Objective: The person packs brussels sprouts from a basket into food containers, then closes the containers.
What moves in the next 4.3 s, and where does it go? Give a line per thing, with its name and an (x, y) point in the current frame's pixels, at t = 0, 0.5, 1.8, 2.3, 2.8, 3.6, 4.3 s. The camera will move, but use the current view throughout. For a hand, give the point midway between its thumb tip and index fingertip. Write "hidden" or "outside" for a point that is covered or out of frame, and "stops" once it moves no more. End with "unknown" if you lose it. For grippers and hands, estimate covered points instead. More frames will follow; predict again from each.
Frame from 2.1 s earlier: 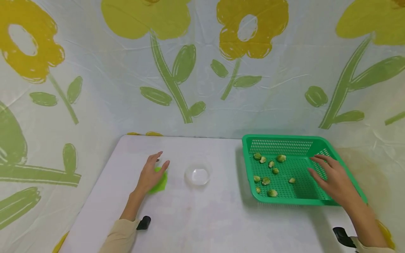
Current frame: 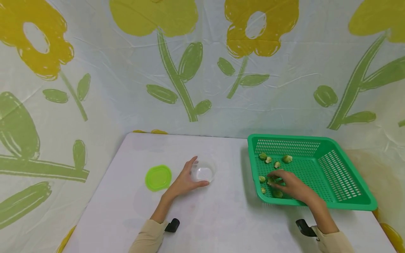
brussels sprout: (270, 182) (270, 183) (270, 162) (261, 157) (249, 157) (224, 155) (209, 159)
right hand: (271, 183) (272, 185) (274, 166) (265, 161) (251, 159) (225, 157) (210, 161)

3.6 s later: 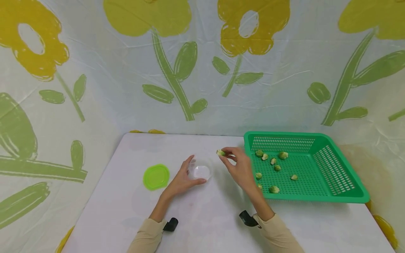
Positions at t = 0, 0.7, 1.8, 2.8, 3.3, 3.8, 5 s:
brussels sprout: (220, 153) (206, 157) (197, 168) (195, 172) stops
right hand: (221, 155) (207, 159) (196, 170) (196, 173) (199, 171) (208, 164) (246, 151)

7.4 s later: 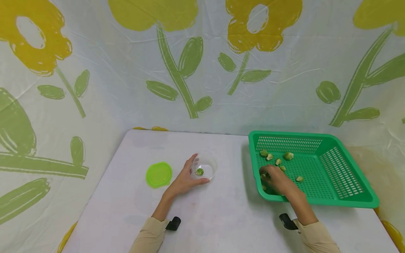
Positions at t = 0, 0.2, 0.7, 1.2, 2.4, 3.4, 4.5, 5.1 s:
brussels sprout: (263, 176) (263, 176) (262, 174) (264, 165) (261, 149) (236, 149) (211, 158) (204, 162)
right hand: (261, 178) (261, 178) (261, 176) (264, 168) (262, 151) (236, 152) (211, 160) (204, 163)

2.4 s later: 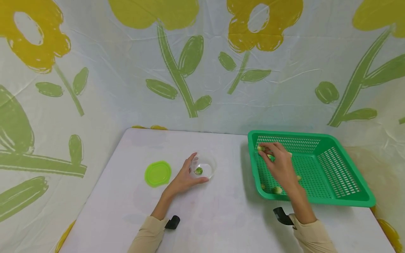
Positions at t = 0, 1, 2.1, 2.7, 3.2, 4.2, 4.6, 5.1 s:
brussels sprout: (260, 148) (236, 149) (211, 158) (204, 161) (202, 162) stops
right hand: (261, 151) (235, 152) (210, 159) (203, 163) stops

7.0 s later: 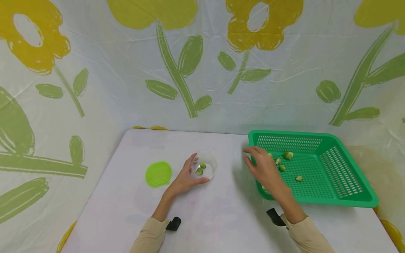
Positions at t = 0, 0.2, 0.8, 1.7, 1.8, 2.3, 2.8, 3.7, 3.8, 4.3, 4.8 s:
small brussels sprout: (264, 187) (264, 187) (264, 187) (264, 187) (264, 187) (264, 187) (263, 186) (264, 177) (265, 174) (265, 164) (263, 156)
right hand: (245, 155) (250, 155) (264, 162) (262, 177) (262, 179) (261, 187) (261, 188) (263, 178) (264, 175) (267, 164) (265, 156)

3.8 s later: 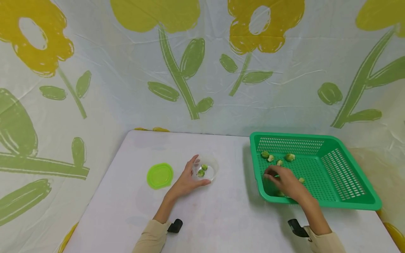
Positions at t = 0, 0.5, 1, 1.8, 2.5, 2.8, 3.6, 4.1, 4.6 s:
small brussels sprout: (266, 176) (267, 165) (265, 158) (246, 152) (226, 155) (221, 157) (209, 164) (206, 168) (205, 172)
right hand: (265, 177) (269, 166) (267, 158) (249, 153) (228, 154) (222, 156) (210, 164) (206, 169) (206, 174)

